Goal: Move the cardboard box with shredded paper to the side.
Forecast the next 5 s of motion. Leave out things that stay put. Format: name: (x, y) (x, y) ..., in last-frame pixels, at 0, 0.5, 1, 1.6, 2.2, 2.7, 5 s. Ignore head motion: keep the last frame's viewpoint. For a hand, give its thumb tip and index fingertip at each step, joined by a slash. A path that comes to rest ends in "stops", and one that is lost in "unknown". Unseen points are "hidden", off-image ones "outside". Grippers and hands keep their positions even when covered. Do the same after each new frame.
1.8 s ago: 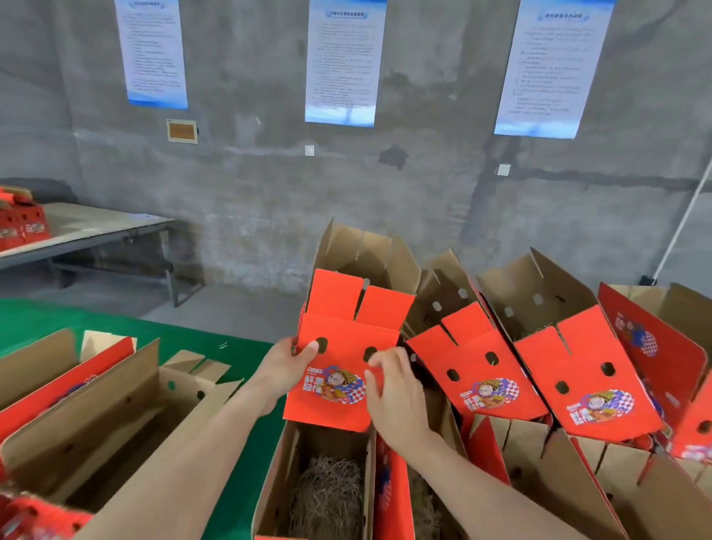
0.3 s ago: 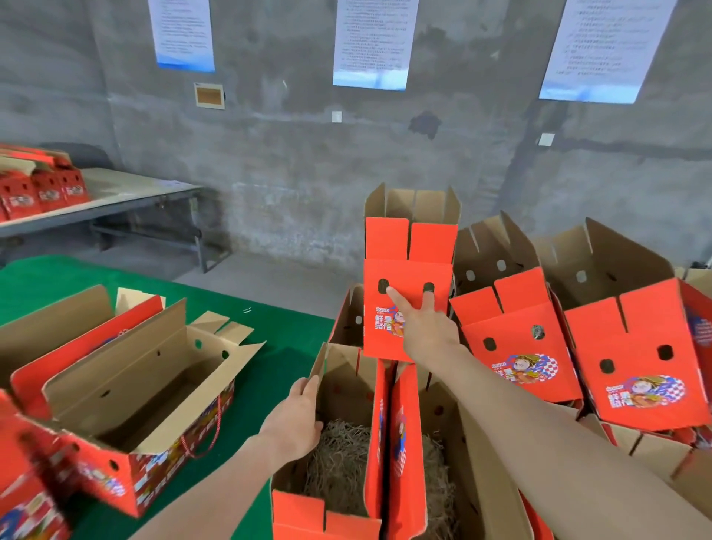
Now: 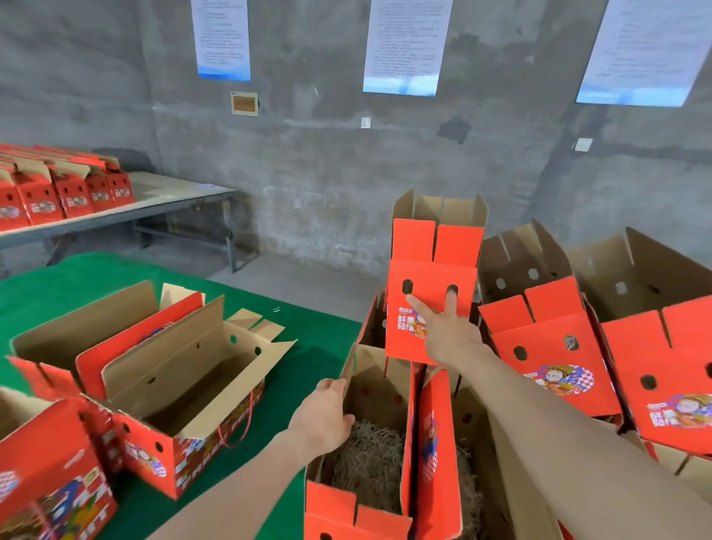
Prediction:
red printed cardboard box: (434, 281) (414, 279) (374, 285) (333, 308) stops
red printed cardboard box: (44, 473) (44, 473) (44, 473) outside outside outside hidden
left hand: (353, 410)/(345, 373) (336, 415)/(328, 382) (334, 425)/(326, 386) outside outside outside unknown
right hand: (438, 335)/(413, 288) (422, 333)/(402, 288) (396, 344)/(385, 297) (103, 443)/(110, 408) outside/(103, 534) (90, 521)/(118, 495) unknown

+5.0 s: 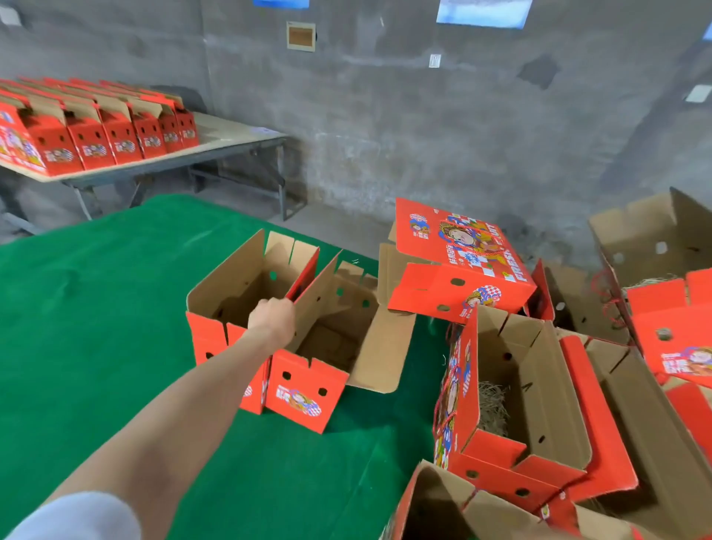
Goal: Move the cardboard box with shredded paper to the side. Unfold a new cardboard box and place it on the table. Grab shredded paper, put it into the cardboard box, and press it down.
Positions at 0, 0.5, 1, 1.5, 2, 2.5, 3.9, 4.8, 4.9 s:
red printed cardboard box: hidden hidden outside outside outside (396, 530) (396, 530) hidden hidden
red printed cardboard box: hidden hidden (208, 499) outside outside outside hidden hidden hidden

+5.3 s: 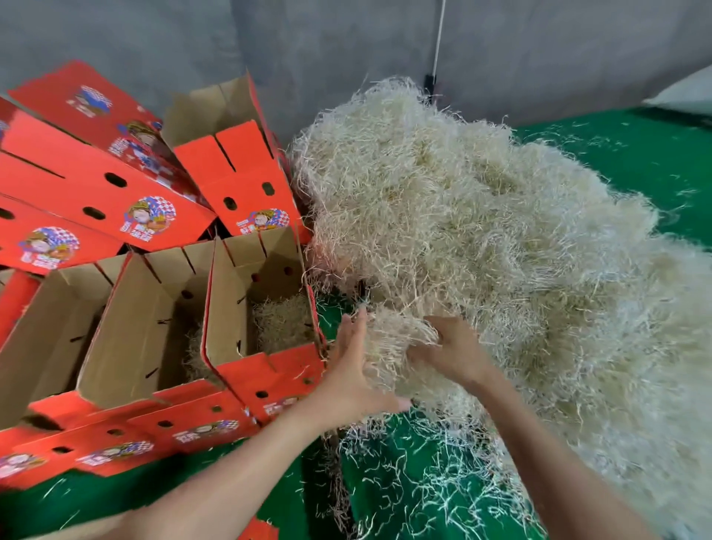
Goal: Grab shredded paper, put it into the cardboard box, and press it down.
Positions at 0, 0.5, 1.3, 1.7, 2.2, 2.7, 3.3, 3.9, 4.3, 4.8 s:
bunch of shredded paper: (392, 356) (384, 370) (360, 351) (327, 315) (325, 314) (431, 430) (398, 291) (397, 302) (386, 342) (329, 238)
left hand: (418, 409)/(366, 303) (368, 376)/(351, 344) (345, 328)/(322, 306) (301, 265)/(303, 269) (317, 288)/(318, 291) (405, 410)/(398, 294) (356, 263)/(379, 280) (361, 271)/(374, 294) (358, 318)/(359, 303) (332, 221)/(294, 209)
right hand: (409, 348)/(420, 336) (453, 316)/(420, 271) (438, 376)/(419, 311) (453, 419)/(449, 417) (391, 366)/(381, 342) (410, 301)/(413, 316) (377, 414)/(381, 385) (397, 365)/(384, 357) (410, 314)/(407, 317) (443, 315)/(431, 270)

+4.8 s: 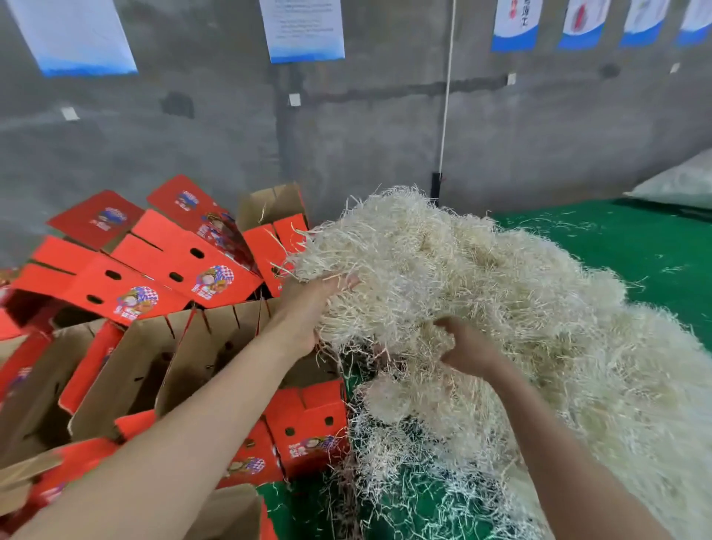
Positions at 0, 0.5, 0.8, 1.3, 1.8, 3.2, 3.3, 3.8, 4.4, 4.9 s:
bunch of shredded paper: (362, 278) (141, 396) (52, 525) outside outside outside outside outside outside outside
left hand: (359, 278)/(332, 272) (140, 413)/(146, 387) outside/(68, 518) outside outside/(56, 533) outside outside outside/(14, 523) outside outside
right hand: (441, 356)/(431, 322) (172, 459)/(180, 375) (122, 514)/(127, 487) outside outside (215, 539)/(206, 509) outside/(197, 509) outside/(156, 533) outside outside/(201, 529)

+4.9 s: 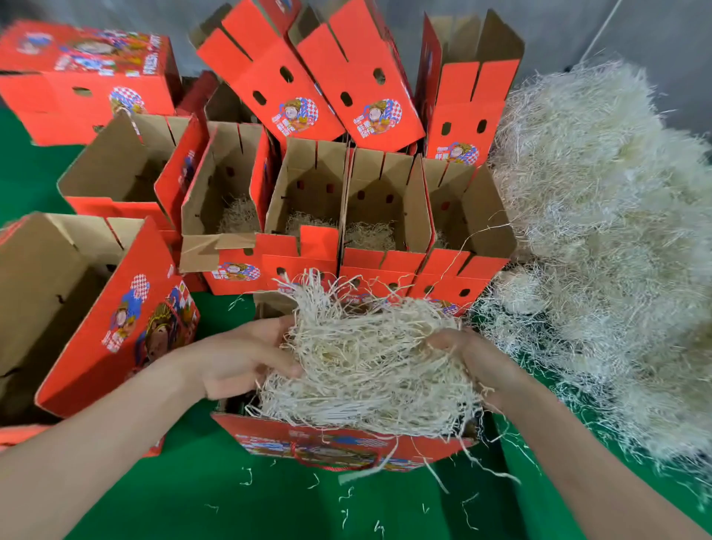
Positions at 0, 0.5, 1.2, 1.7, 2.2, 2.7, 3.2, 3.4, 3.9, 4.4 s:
bunch of shredded paper: (367, 367) (354, 364) (349, 359) (359, 364) (356, 361) (358, 368) (352, 395) (342, 405) stops
left hand: (306, 391)/(314, 327) (310, 355)/(291, 315) (299, 347)/(290, 316) (324, 384)/(330, 328) (352, 377)/(358, 349) (322, 393)/(313, 392) (297, 370)/(293, 380) (291, 385)/(283, 380) (300, 387)/(296, 389) (324, 384)/(313, 389)
right hand: (413, 341)/(414, 337) (394, 360)/(404, 337) (397, 343)/(425, 332) (400, 342)/(395, 334) (376, 407)/(357, 367) (402, 390)/(390, 310) (405, 382)/(404, 385) (382, 394)/(385, 390) (388, 403)/(386, 398) (388, 323)/(348, 277)

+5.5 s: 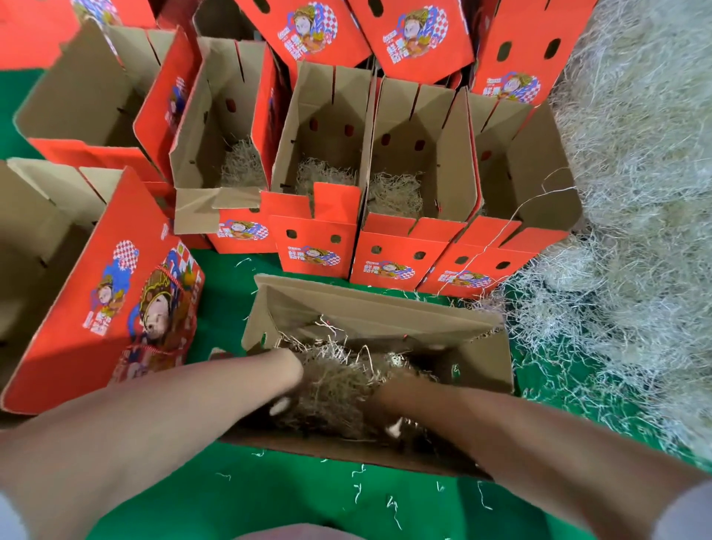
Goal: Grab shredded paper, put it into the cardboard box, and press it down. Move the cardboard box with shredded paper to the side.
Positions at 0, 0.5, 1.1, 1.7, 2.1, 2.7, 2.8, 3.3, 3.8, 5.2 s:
red printed cardboard box: (362, 376) (362, 376) (362, 376) (362, 376) (362, 376) (362, 376) (362, 376) (362, 376) (362, 376) (359, 327)
bunch of shredded paper: (339, 390) (357, 397) (345, 402) (360, 399) (359, 404) (345, 406) (341, 410) (352, 401) (352, 398) (363, 333)
right hand: (386, 423)/(383, 417) (345, 358)/(334, 347) (363, 382)/(355, 376) (347, 384)/(339, 384) (394, 372)/(385, 368) (391, 372)/(384, 372) (388, 382)/(373, 379) (399, 422)/(380, 414) (400, 367)/(387, 359) (439, 275)/(440, 270)

